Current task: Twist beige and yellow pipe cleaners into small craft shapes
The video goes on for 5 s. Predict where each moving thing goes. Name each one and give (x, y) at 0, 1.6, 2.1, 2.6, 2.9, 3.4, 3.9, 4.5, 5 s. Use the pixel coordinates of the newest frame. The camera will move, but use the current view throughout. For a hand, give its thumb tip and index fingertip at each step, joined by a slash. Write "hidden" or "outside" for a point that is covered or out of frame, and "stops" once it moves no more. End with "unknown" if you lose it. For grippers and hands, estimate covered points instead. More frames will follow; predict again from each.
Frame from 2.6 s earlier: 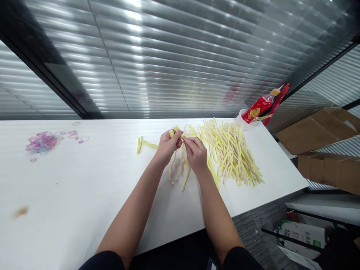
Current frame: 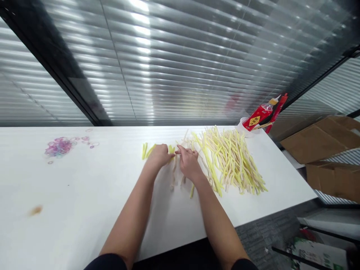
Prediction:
folded yellow pipe cleaner: (171, 150) (151, 149) stops
beige pipe cleaner: (173, 174) (173, 174) (173, 174) (173, 171) (174, 175) (164, 174) (159, 156) (154, 158) (149, 158)

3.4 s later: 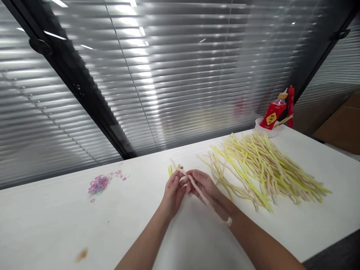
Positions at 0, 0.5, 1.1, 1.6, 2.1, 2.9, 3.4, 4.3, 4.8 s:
beige pipe cleaner: (198, 191) (187, 172) (183, 176) (178, 177) (180, 178) (184, 177) (183, 179) (185, 178) (187, 176)
left hand: (179, 176)/(183, 169) (178, 176)/(179, 175) (178, 176)/(177, 174) (180, 178)/(179, 176) (175, 175)/(175, 173) (176, 177)/(175, 175) (168, 174)/(169, 173) stops
right hand: (192, 174)/(187, 174) (191, 172)/(189, 172) (188, 174)/(190, 179) (189, 180)/(192, 182) (193, 182)/(191, 183) (188, 174)/(187, 176) (185, 177)/(185, 181) (188, 176)/(189, 179) (191, 173)/(190, 178)

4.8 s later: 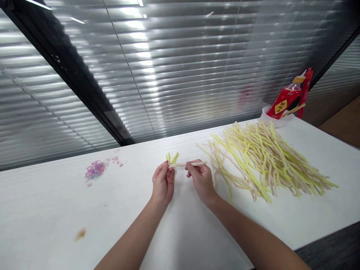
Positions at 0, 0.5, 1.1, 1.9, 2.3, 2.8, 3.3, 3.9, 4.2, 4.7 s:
beige pipe cleaner: (184, 165) (186, 164) (183, 168) (181, 171) (178, 169) (177, 171) (177, 172) (182, 174) (192, 178) (192, 178)
beige pipe cleaner: hidden hidden hidden (217, 168) (217, 168) (217, 168) (217, 168) (217, 175) (217, 178) (212, 169)
left hand: (168, 162)/(167, 163) (178, 169)/(174, 167) (177, 168)/(174, 170) (180, 168)/(178, 169) (172, 164)/(171, 166) (172, 164)/(171, 168) (173, 165)/(172, 169) (180, 164)/(179, 157) (185, 169)/(185, 162) (186, 169)/(187, 165)
right hand: (188, 162)/(188, 167) (191, 159)/(191, 163) (187, 170)/(182, 167) (187, 172)/(181, 162) (184, 171)/(179, 166) (183, 174)/(178, 173) (184, 173)/(181, 179) (200, 165)/(201, 166) (214, 166)/(215, 164) (210, 163)/(210, 166)

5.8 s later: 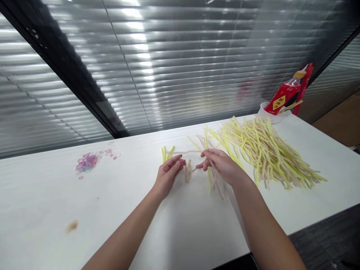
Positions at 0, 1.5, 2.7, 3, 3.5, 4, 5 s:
beige pipe cleaner: (201, 152) (197, 159) (187, 166) (185, 167) (183, 157) (182, 159) (181, 166)
left hand: (180, 162)/(182, 156) (178, 161)/(178, 161) (171, 156)/(172, 157) (171, 156)/(172, 157) (173, 157)/(173, 157) (168, 156)/(170, 154) (175, 159)/(175, 157)
right hand: (203, 150)/(203, 157) (192, 156)/(196, 173) (193, 161)/(192, 160) (190, 165)/(190, 162) (190, 158)/(193, 163) (190, 159)/(195, 165) (193, 178)/(200, 177)

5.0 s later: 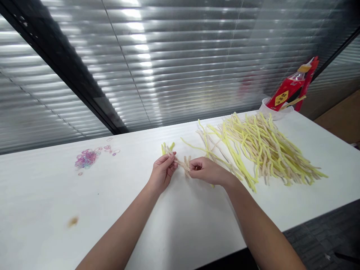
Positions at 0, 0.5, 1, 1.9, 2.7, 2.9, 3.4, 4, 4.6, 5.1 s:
beige pipe cleaner: (180, 162) (180, 155) (179, 154) (178, 156) (179, 157) (179, 158) (177, 155) (176, 159) (185, 162) (185, 160)
left hand: (174, 155)/(175, 153) (169, 152)/(168, 154) (167, 151)/(166, 154) (167, 152)/(165, 154) (166, 152)/(165, 155) (166, 152)/(166, 156) (169, 154)/(170, 153) (173, 156)/(174, 154) (187, 169)/(185, 171) (181, 163)/(182, 164)
right hand: (193, 175)/(199, 173) (187, 165)/(188, 151) (188, 159)/(186, 149) (190, 157)/(187, 157) (192, 157)/(190, 153) (191, 158)/(190, 157) (191, 157)/(190, 155) (187, 163)/(189, 168) (184, 162)/(185, 163) (189, 155)/(190, 156)

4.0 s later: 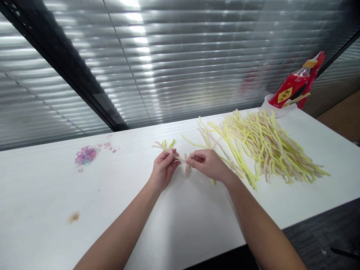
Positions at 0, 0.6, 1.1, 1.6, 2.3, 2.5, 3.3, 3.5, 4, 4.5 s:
beige pipe cleaner: (177, 156) (186, 159) (185, 157) (179, 156) (179, 157) (183, 160) (187, 159) (187, 160) (184, 156) (185, 158)
left hand: (174, 153)/(175, 151) (187, 167)/(186, 168) (182, 160)/(182, 161) (181, 161)/(176, 162) (182, 160)/(180, 160) (187, 163)/(186, 162) (187, 162)/(192, 162) (189, 164)/(193, 166) (183, 158)/(190, 162) (184, 157)/(192, 162)
right hand: (188, 161)/(189, 165) (185, 159)/(186, 161) (189, 153)/(191, 153) (189, 152)/(194, 156) (186, 165)/(188, 168) (187, 160)/(189, 164) (192, 153)/(193, 154) (190, 153)/(191, 154) (189, 149)/(188, 148) (188, 150)/(187, 151)

